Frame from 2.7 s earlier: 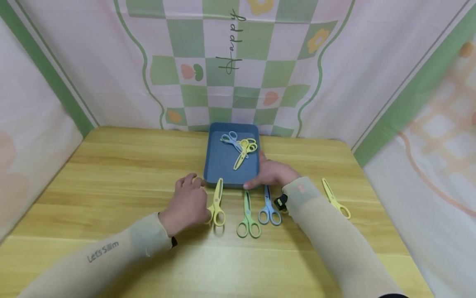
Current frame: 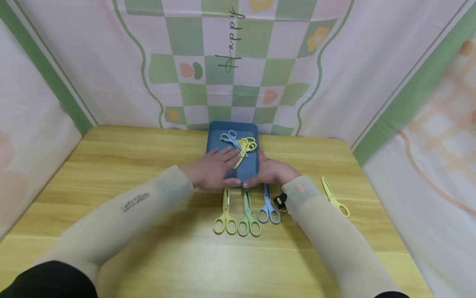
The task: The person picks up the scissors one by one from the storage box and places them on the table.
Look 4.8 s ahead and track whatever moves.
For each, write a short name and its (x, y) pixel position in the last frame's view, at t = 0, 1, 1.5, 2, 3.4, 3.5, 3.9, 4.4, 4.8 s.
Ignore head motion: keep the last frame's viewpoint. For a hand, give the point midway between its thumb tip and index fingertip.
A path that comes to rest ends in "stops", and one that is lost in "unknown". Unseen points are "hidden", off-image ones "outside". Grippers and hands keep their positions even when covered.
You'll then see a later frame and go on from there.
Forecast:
yellow craft scissors: (242, 153) (242, 155) (236, 158) (228, 163) stops
left hand: (251, 169) (247, 166) (243, 165) (234, 168) (233, 164) (232, 165) (233, 168) (238, 166) (233, 159)

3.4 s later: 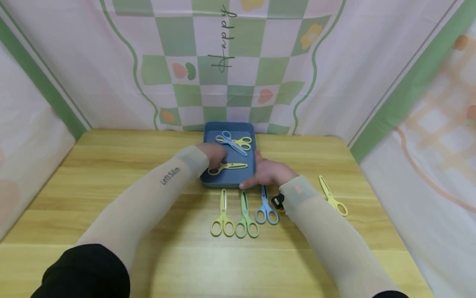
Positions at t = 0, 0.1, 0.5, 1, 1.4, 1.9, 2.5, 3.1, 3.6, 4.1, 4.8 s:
yellow craft scissors: (226, 166) (226, 167) (227, 165) (228, 163) (227, 163) (227, 163) (226, 163) (223, 162) (211, 165) (197, 173) (184, 197)
left hand: (230, 164) (229, 166) (229, 169) (234, 167) (229, 160) (226, 161) (225, 162) (221, 164) (206, 173) (188, 183) (179, 204)

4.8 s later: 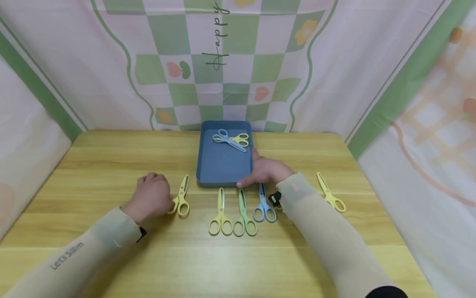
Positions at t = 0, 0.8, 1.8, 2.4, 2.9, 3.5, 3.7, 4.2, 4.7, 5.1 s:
yellow craft scissors: (181, 197) (186, 207) (197, 213) stops
light blue craft scissors: (228, 141) (228, 141) (228, 141) (228, 141) (228, 141) (228, 141) (228, 141) (232, 142) (228, 149) (227, 153)
left hand: (176, 204) (189, 210) (202, 222) (205, 220) (223, 176) (234, 130) (237, 129) (240, 136) (239, 143) (235, 154)

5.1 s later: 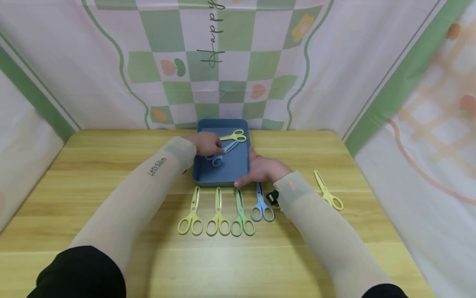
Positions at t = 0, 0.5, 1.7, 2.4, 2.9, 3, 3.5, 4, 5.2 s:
light blue craft scissors: (224, 151) (222, 157) (218, 158) (212, 154) (201, 155) (198, 157) (180, 169) (178, 180) (185, 179)
left hand: (232, 153) (227, 157) (220, 157) (213, 158) (201, 165) (198, 166) (180, 177) (179, 187) (191, 189)

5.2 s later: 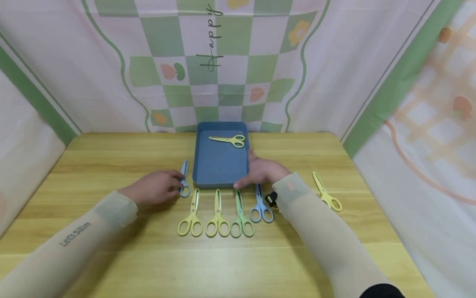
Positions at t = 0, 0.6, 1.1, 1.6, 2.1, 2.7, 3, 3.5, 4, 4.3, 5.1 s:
yellow craft scissors: (228, 141) (228, 141) (228, 141) (235, 141) (232, 147) (227, 150) (226, 149) (226, 154) (220, 152) (217, 150) (209, 150)
left hand: (191, 191) (209, 159) (235, 129) (246, 136) (249, 140) (241, 152) (230, 153) (227, 154) (220, 150) (217, 149) (206, 153)

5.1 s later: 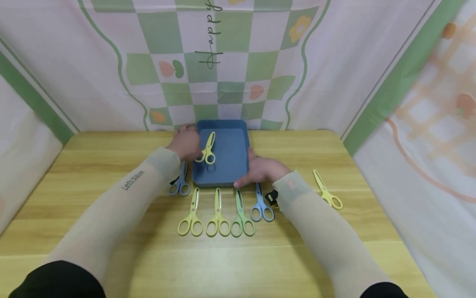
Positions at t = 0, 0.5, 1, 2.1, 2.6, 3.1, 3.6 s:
yellow craft scissors: (208, 149) (189, 153) (163, 166) (156, 177) (160, 177) stops
left hand: (206, 152) (184, 160) (163, 173) (165, 182) (167, 182) stops

